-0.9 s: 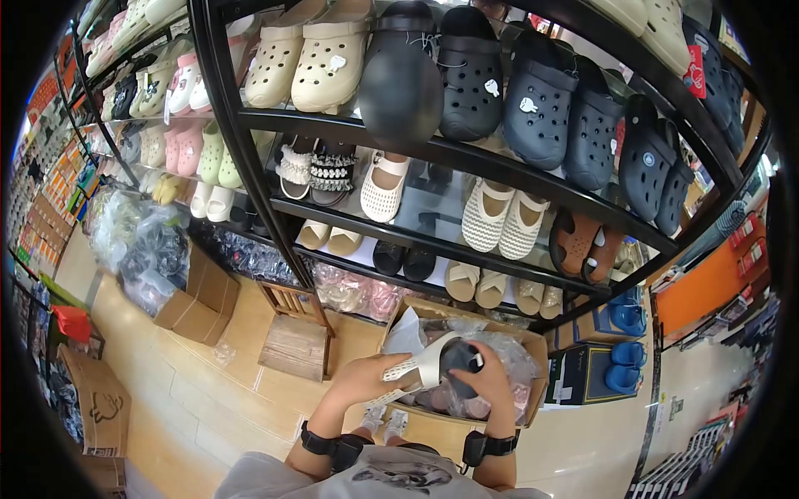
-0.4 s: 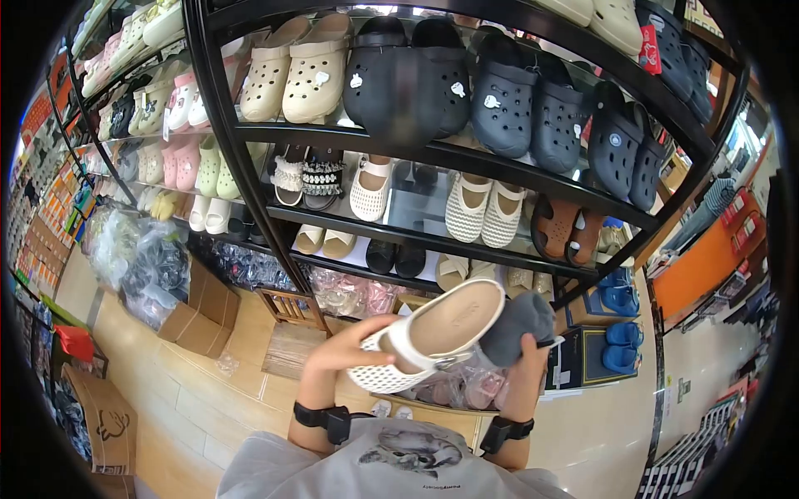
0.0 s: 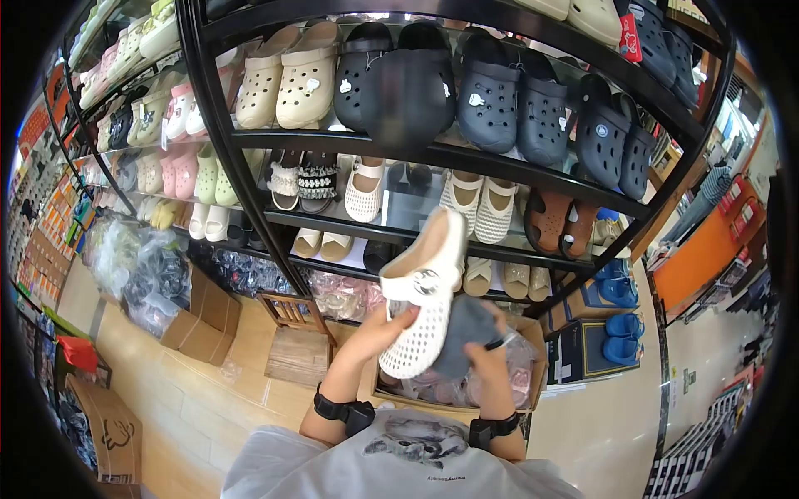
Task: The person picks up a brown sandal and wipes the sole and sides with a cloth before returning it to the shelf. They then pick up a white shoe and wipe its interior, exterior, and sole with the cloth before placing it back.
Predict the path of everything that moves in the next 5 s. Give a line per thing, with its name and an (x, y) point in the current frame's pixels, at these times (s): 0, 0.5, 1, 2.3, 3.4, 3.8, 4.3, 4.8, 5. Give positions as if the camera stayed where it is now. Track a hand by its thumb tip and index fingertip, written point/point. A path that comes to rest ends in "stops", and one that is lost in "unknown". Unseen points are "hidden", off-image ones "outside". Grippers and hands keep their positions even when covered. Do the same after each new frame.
white perforated strap shoe: (422, 294) (415, 274) (455, 289) (546, 332) (571, 308) (363, 200) (348, 202) (340, 172) (344, 167)
dark gray cloth: (467, 332) (433, 352) (515, 325) (477, 403) (510, 385) (376, 305) (378, 298) (393, 231) (394, 221)
left hand: (415, 310)/(422, 307) (419, 297)/(429, 289) (423, 298)/(427, 288) (465, 342)/(462, 325) (480, 353)/(491, 335) (356, 279)/(362, 262) (364, 272)/(371, 261) (367, 218)/(371, 210) (355, 210)/(351, 198)
right hand: (463, 346)/(483, 304) (433, 360)/(441, 318) (521, 331)/(531, 303) (481, 407)/(475, 375) (505, 396)/(517, 364) (373, 310)/(381, 282) (377, 297)/(387, 279) (390, 225)/(400, 216) (389, 210)/(406, 206)

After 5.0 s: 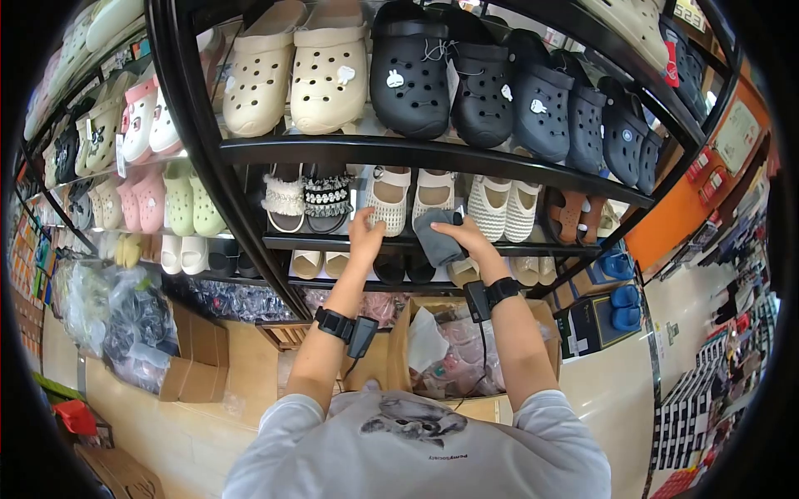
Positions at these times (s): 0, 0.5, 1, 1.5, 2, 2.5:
white perforated strap shoe: (388, 200) (401, 204) (392, 243) (411, 273) (444, 276) (428, 278)
dark gray cloth: (438, 236) (432, 259) (485, 249) (491, 255) (569, 260) (485, 288)
left hand: (381, 225)/(372, 210) (397, 219)/(385, 212) (363, 260)/(367, 246) (372, 296)/(379, 270) (390, 294)/(398, 268) (389, 295)/(392, 277)
right hand: (436, 225)/(445, 216) (434, 250)/(438, 237) (511, 242)/(485, 232) (481, 268)/(524, 230) (557, 264)/(601, 263) (483, 296)/(482, 262)

